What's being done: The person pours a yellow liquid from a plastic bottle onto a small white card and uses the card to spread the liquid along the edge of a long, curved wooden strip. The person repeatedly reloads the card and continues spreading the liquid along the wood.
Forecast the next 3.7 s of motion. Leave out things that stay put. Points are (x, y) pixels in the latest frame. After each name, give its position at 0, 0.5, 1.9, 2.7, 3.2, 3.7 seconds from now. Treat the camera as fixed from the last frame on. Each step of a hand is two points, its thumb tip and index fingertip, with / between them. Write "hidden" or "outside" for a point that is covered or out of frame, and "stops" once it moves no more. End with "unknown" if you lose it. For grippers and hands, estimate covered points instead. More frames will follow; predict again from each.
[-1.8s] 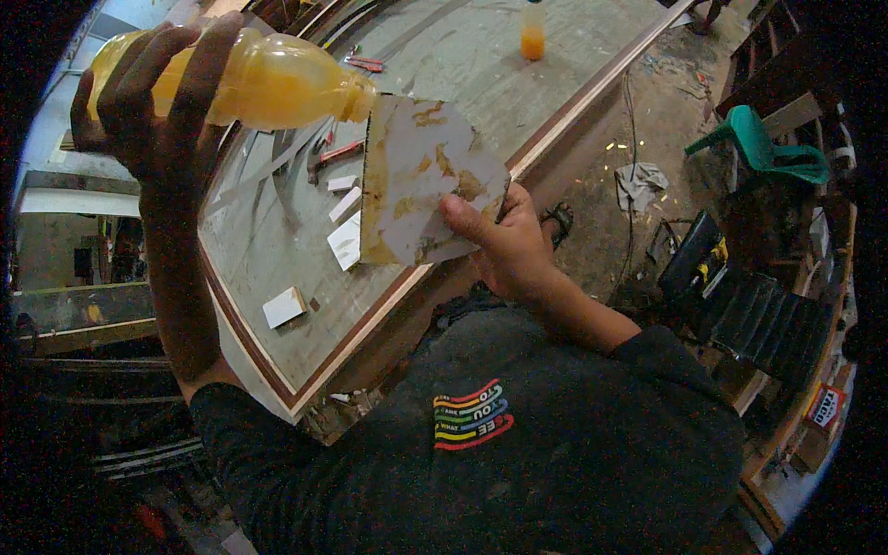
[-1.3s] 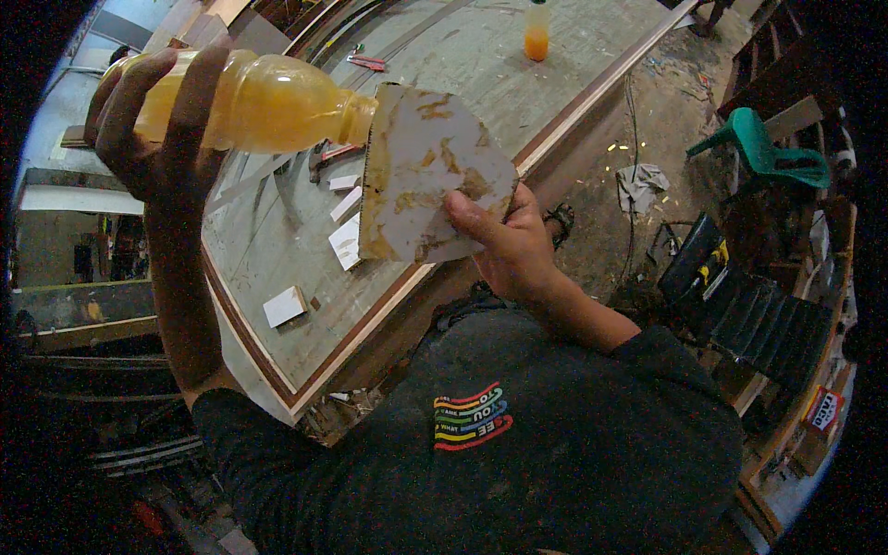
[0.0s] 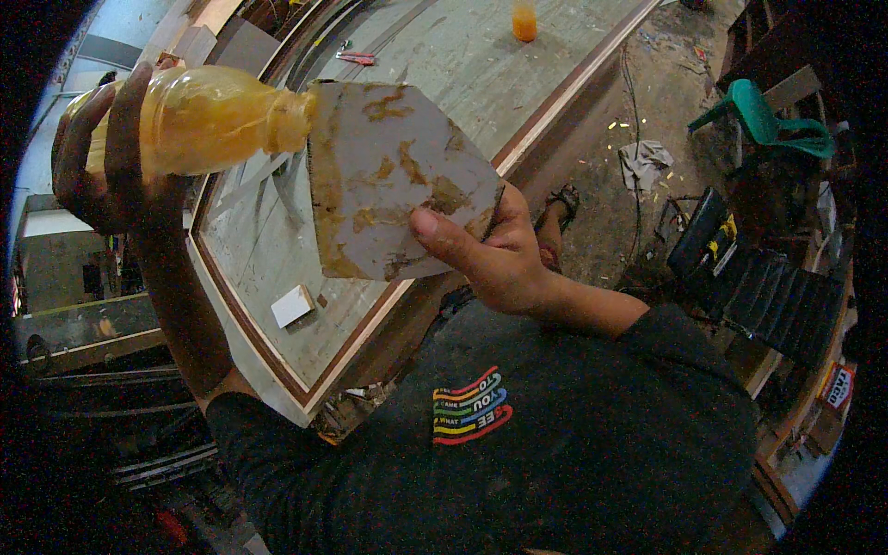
uncapped plastic bottle of yellow glue: (183, 122) (182, 119) (170, 122) (164, 144) (233, 169) (269, 198)
glue-stained white spreader card: (397, 180) (398, 186) (388, 190) (380, 200) (404, 184) (408, 178)
left hand: (202, 110)/(165, 63) (207, 104)/(173, 57) (195, 111)/(162, 69) (188, 127)/(153, 96) (235, 147)/(186, 151) (271, 178)/(233, 175)
right hand: (418, 225)/(396, 170) (422, 229)/(398, 181) (411, 231)/(389, 184) (405, 243)/(383, 192) (420, 218)/(408, 175) (427, 199)/(421, 170)

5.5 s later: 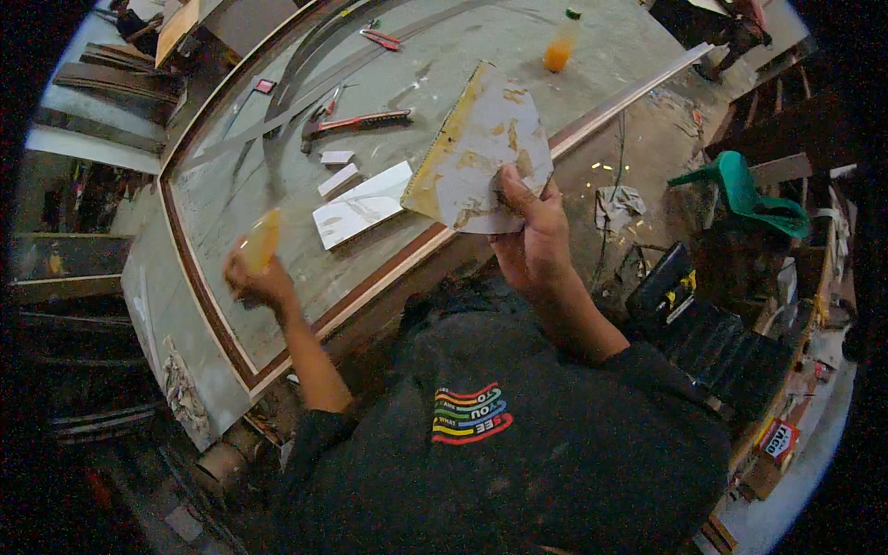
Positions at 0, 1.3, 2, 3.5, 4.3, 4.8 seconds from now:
uncapped plastic bottle of yellow glue: (258, 244) (265, 306) stops
glue-stained white spreader card: (483, 155) (573, 86) (575, 140) (615, 98) (627, 99) (599, 103)
left hand: (265, 245)/(242, 235) (319, 295)/(286, 325) (375, 257)/(360, 262) (397, 247)/(391, 275) (392, 263)/(387, 282) (392, 267)/(391, 298)
right hand: (507, 168)/(498, 145) (579, 88)/(577, 80) (587, 123)/(575, 128) (631, 90)/(616, 95) (646, 79)/(630, 91) (607, 122)/(585, 125)

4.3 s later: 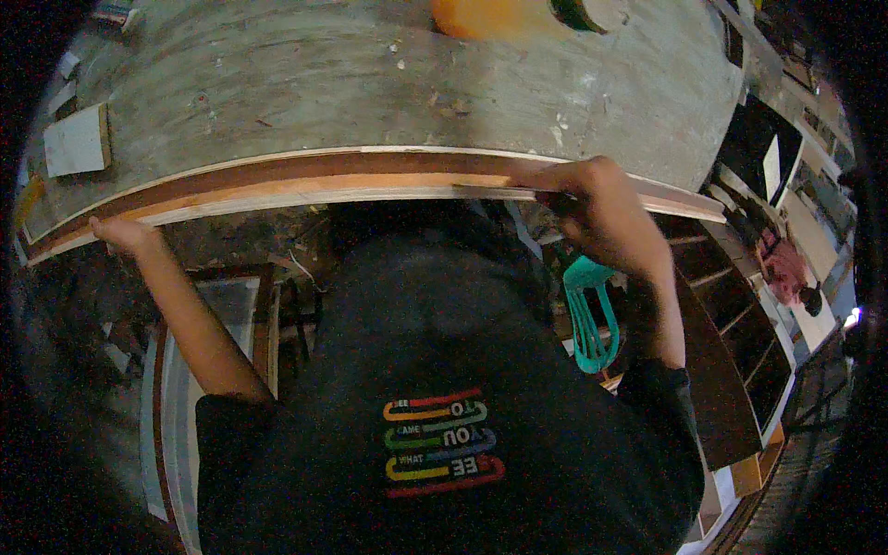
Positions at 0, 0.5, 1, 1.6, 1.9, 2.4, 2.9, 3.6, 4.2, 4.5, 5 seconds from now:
glue-stained white spreader card: (506, 187) (431, 166) (334, 146) (365, 149) (269, 228) (518, 203) (454, 191) (325, 173) (192, 461) outside (321, 513)
left hand: (90, 214)/(102, 202) (91, 216)/(104, 217) (95, 211)/(105, 208) (97, 218)/(105, 203) (96, 211)/(103, 215) (97, 208)/(106, 214) (122, 182)/(128, 214) unknown
right hand: (573, 205)/(529, 183) (367, 242)/(326, 214) (381, 186)/(348, 151) (406, 190)/(374, 161) (337, 247)/(332, 232) (575, 222)/(545, 189) (492, 228)/(471, 189) (322, 213)/(397, 148) (216, 504)/(297, 443) outside/(489, 544) (327, 542)/(447, 481)

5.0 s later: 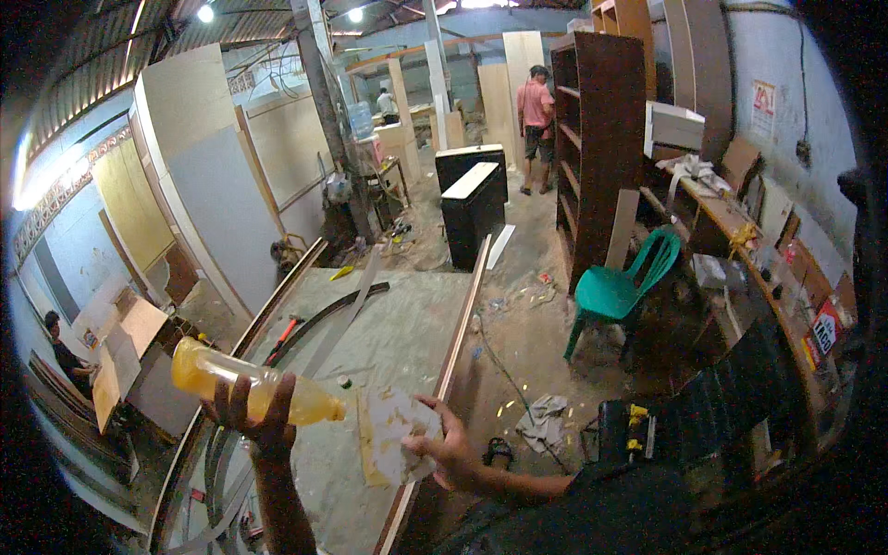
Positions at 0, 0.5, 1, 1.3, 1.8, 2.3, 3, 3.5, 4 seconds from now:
uncapped plastic bottle of yellow glue: (253, 387) (237, 386) (249, 394) (239, 406) (215, 408) (201, 415) (218, 406) (232, 390) (236, 412)
glue-stained white spreader card: (398, 436) (400, 421) (388, 442) (374, 449) (359, 458) (353, 466) (362, 449) (371, 447) (370, 445)
left hand: (287, 387)/(279, 381) (277, 375)/(276, 370) (285, 372)/(278, 371) (267, 390)/(232, 377) (245, 407)/(220, 384) (242, 407)/(202, 382) (233, 376)/(220, 406) (252, 364)/(264, 394) (247, 403)/(270, 389)
right hand: (407, 439)/(411, 400) (411, 434)/(416, 390) (397, 451)/(398, 404) (384, 459)/(383, 411) (369, 469)/(365, 422) (363, 477)/(359, 427) (377, 469)/(372, 416) (381, 457)/(373, 412) (380, 457)/(366, 410)

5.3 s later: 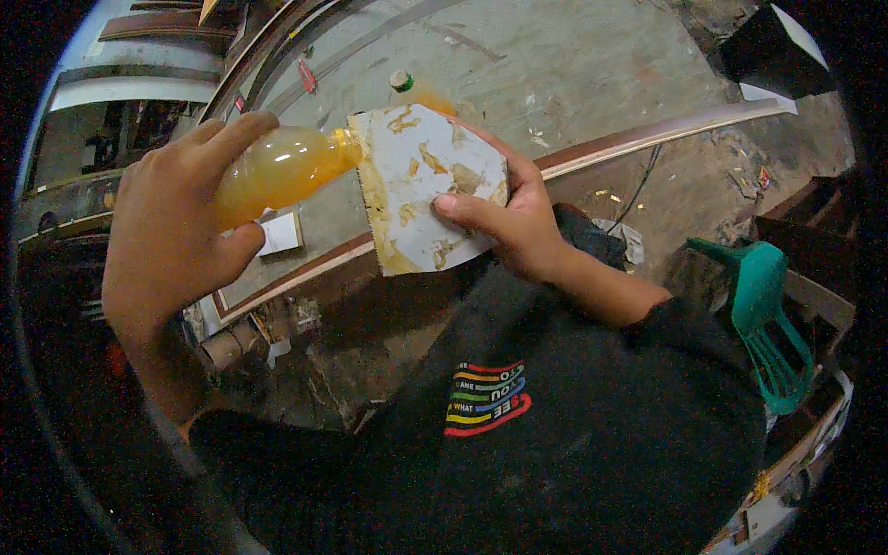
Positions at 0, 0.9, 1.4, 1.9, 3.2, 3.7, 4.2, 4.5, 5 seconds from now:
uncapped plastic bottle of yellow glue: (271, 171) (313, 135) (318, 132) (329, 158) (336, 269) (356, 279) (317, 243) (280, 213) (282, 221)
glue-stained white spreader card: (427, 187) (452, 182) (454, 180) (455, 178) (441, 174) (446, 174) (440, 175) (514, 140) (607, 113)
left hand: (232, 221)/(259, 120) (262, 183)/(307, 94) (260, 184)/(311, 89) (281, 206)/(316, 111) (310, 293)/(317, 219) (340, 311)/(338, 239) (326, 255)/(307, 224) (299, 205)/(277, 202) (304, 211)/(285, 214)
right hand: (441, 202)/(438, 126) (463, 189)/(451, 128) unknown

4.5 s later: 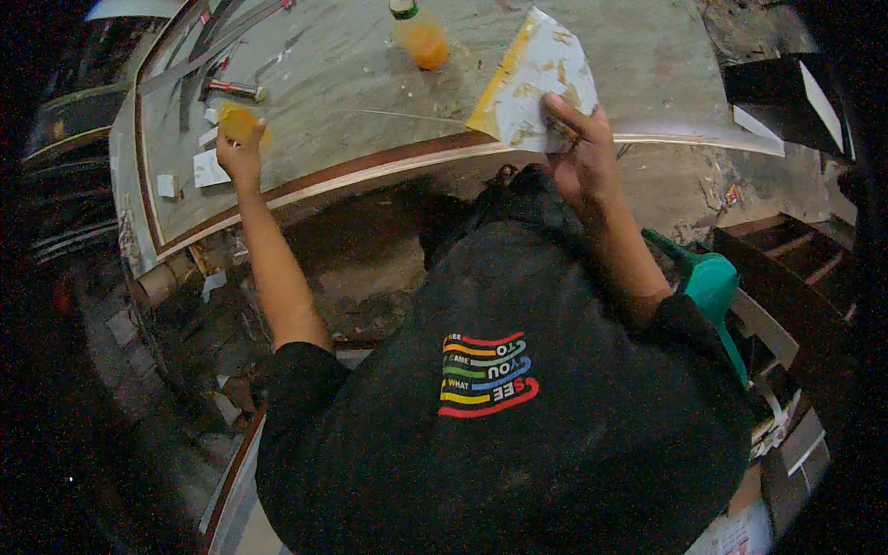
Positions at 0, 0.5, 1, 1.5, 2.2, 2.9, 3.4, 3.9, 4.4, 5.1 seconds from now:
glue-stained white spreader card: (538, 87) (622, 91) (461, 114) (370, 161) (341, 170) (406, 152) (484, 128) (557, 129) (594, 130) (627, 140)
left hand: (262, 120)/(238, 115) (266, 128)/(243, 130) (276, 157)/(246, 162) (255, 193)/(243, 181) (268, 203)/(247, 193) (257, 198)/(241, 189) (256, 193)/(246, 186) (253, 191)/(242, 183) (308, 203)/(291, 182) (420, 141)/(401, 120)
right hand: (549, 94)/(550, 75) (631, 100)/(631, 89) (481, 111)/(467, 111) (393, 156)/(369, 153) (354, 161)/(347, 162) (419, 145)/(422, 140) (504, 126)/(499, 125) (587, 124)/(563, 120) (623, 130)/(598, 126) (666, 138)/(635, 127)

